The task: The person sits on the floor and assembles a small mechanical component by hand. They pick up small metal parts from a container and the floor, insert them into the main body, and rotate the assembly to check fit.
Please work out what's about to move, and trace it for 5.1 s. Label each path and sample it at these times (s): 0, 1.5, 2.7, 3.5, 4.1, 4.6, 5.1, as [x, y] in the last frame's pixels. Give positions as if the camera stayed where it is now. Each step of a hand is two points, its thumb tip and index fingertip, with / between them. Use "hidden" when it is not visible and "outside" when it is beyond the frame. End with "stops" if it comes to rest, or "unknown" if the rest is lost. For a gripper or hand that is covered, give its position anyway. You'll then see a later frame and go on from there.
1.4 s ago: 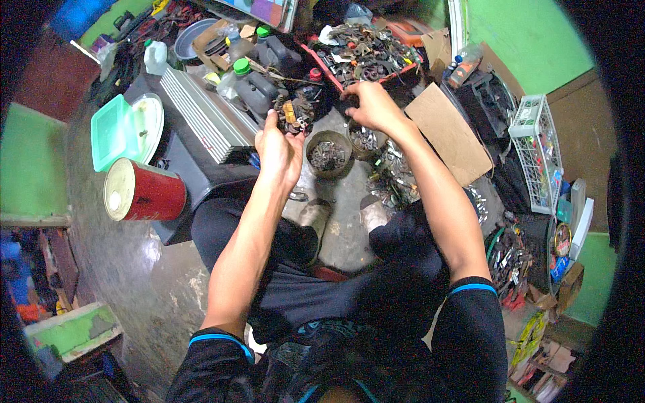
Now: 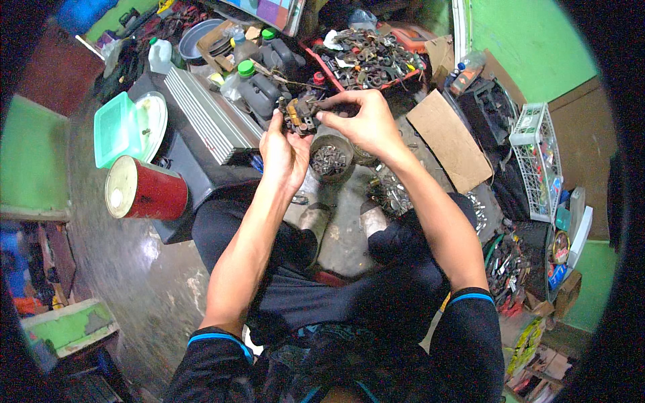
handful of metal parts with a yellow piece: [299, 114] [306, 128] [299, 120] [298, 122] [307, 112] [306, 118] [280, 114]
left hand: [276, 110]/[294, 101] [300, 105]/[302, 111] [282, 107]/[290, 110] [282, 109]/[279, 116] [296, 105]/[293, 102] [293, 106]/[300, 107] [266, 104]/[272, 107]
right hand: [324, 117]/[328, 107] [341, 93]/[349, 106] [314, 127]/[322, 122] [319, 131]/[332, 130] [319, 116]/[325, 110] [321, 108]/[318, 112] [342, 101]/[341, 96]

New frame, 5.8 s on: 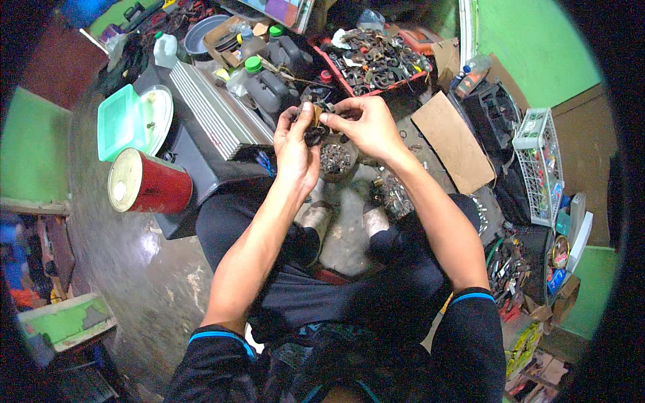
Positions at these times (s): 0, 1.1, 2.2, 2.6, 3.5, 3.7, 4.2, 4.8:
handful of metal parts with a yellow piece: [315, 119] [317, 117] [312, 116] [306, 113] [278, 104] [260, 97] [295, 109] [312, 112]
round metal washer: hidden hidden [317, 140] [326, 132] [339, 116] [372, 113] hidden hidden
long metal bolt: hidden hidden [316, 125] [318, 121] [311, 106] [292, 93] [326, 105] [331, 109]
left hand: [305, 105]/[302, 106] [310, 106]/[307, 107] [297, 100]/[307, 102] [299, 103]/[291, 101] [279, 95]/[266, 88] [267, 91]/[251, 85] [303, 102]/[286, 97] [311, 101]/[301, 98]
right hand: [324, 122]/[332, 113] [327, 126]/[335, 118] [344, 130]/[343, 115] [324, 142]/[323, 125] [350, 114]/[344, 111] [376, 113]/[374, 110] [364, 111]/[361, 98] [347, 112]/[346, 101]

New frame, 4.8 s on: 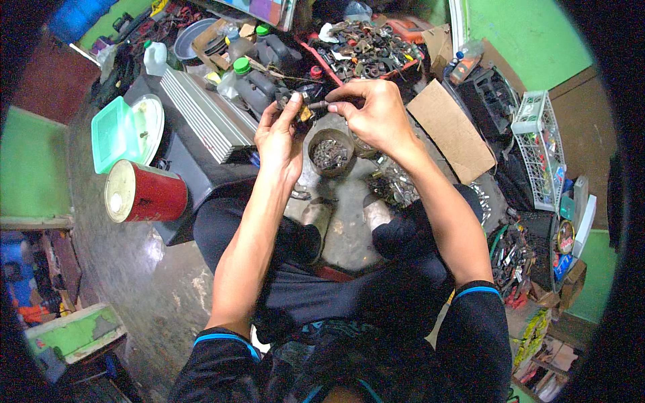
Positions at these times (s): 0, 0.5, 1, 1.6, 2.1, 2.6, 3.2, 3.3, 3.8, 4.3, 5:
handful of metal parts with a yellow piece: [300, 110] [282, 114] [293, 116] [322, 108] [329, 108] [329, 105] [313, 105] [312, 106] [317, 108] [293, 105] [313, 108]
left hand: [297, 99]/[289, 96] [269, 95]/[268, 96] [282, 103]/[290, 103] [314, 102]/[310, 93] [330, 112]/[314, 96] [325, 112]/[309, 101] [319, 116]/[293, 120] [322, 117]/[295, 118] [323, 121]/[298, 116] [302, 114]/[280, 116] [320, 118]/[293, 107]
right hand: [335, 106]/[333, 96] [353, 115]/[350, 108] [349, 112]/[345, 104] [333, 104]/[332, 91] [341, 99]/[343, 91] [343, 89]/[341, 84] [347, 114]/[344, 104] [347, 108]/[344, 98] [336, 102]/[336, 93] [372, 80]/[373, 71] [340, 112]/[331, 89]

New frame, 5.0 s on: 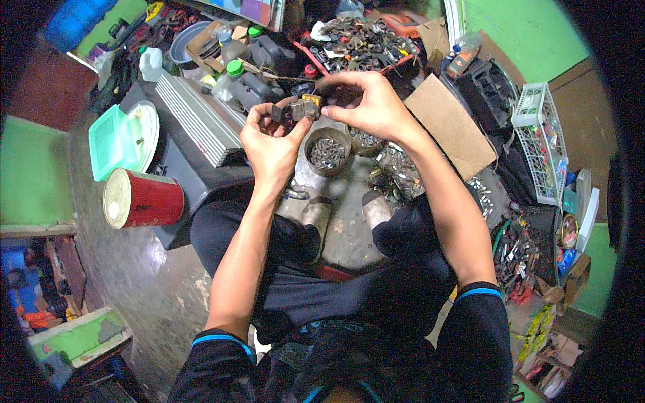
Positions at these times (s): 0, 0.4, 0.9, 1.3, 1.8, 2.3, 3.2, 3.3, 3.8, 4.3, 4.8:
handful of metal parts with a yellow piece: [303, 108] [316, 108] [314, 114] [317, 113] [315, 115] [319, 131] [302, 120] [302, 120] [313, 117] [306, 110] [304, 108]
small flat black piece: [277, 113] [299, 94] [299, 94] [303, 91] [302, 93] [312, 107] hidden hidden hidden hidden hidden
left hand: [311, 118]/[284, 108] [322, 123]/[293, 96] [318, 122]/[294, 95] [321, 124]/[295, 97] [322, 127]/[292, 98] [325, 142]/[313, 108] [308, 133]/[298, 112] [308, 131]/[297, 110] [313, 125]/[314, 106] [317, 127]/[296, 95] [312, 124]/[295, 97]
right hand: [331, 111]/[321, 88] [328, 107]/[324, 95] [337, 85]/[330, 81] [333, 103]/[326, 92] [364, 64]/[360, 62] [337, 100]/[328, 82] [368, 98]/[366, 90] [375, 101]/[372, 95] [366, 91]/[361, 80] [319, 118]/[318, 99] [320, 115]/[320, 101]

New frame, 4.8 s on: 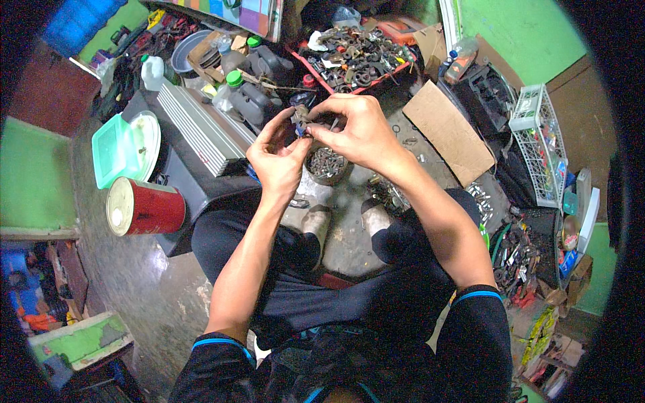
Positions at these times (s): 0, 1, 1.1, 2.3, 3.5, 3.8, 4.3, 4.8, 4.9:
handful of metal parts with a yellow piece: [300, 120] [285, 120] [287, 121] [306, 130] [319, 146] [314, 137] [318, 146] [324, 158] [325, 160]
left hand: [308, 135]/[291, 108] [287, 127]/[275, 112] [287, 128]/[277, 113] [315, 139]/[304, 118] [330, 154]/[316, 131] [326, 144]/[311, 123] [331, 150]/[325, 147] [337, 170]/[330, 162] [334, 173]/[328, 160]
right hand: [315, 126]/[315, 112] [342, 136]/[345, 126] [340, 137]/[342, 125] [343, 77]/[341, 68] [337, 95]/[332, 84] [339, 123]/[334, 110] [344, 145]/[313, 145] [335, 153]/[323, 150] [335, 150]/[323, 146]

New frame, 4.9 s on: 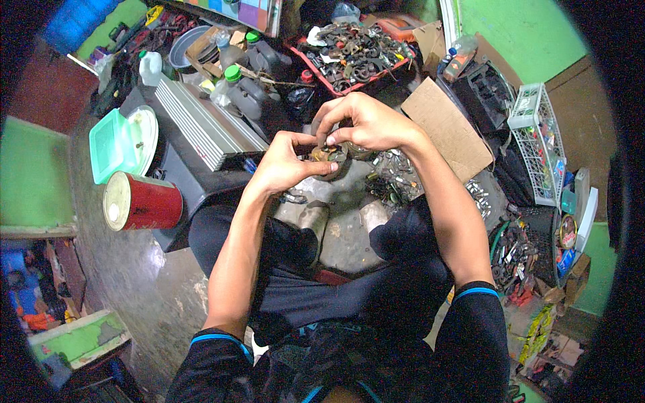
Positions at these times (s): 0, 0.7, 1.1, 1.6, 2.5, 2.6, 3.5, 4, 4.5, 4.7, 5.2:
handful of metal parts with a yellow piece: [324, 154] [279, 118] [290, 114] [301, 117] [381, 187] [377, 196] hidden hidden hidden hidden hidden
left hand: [333, 168]/[327, 154] [292, 126]/[279, 108] [305, 121]/[289, 103] [315, 124]/[301, 107] [381, 195]/[383, 184] [380, 202]/[380, 190] [390, 200]/[387, 199] [390, 201]/[385, 185] [380, 203]/[379, 184] [378, 204]/[379, 186] [383, 206]/[380, 186]
right hand: [335, 144]/[322, 139] [336, 122]/[328, 111] [343, 206]/[338, 197] [377, 217]/[372, 209] [463, 175]/[466, 156] [464, 179]/[467, 162] [464, 177]/[465, 158] [465, 176]/[465, 157] [464, 178]/[464, 159] [464, 173]/[464, 154] [462, 173]/[462, 155]

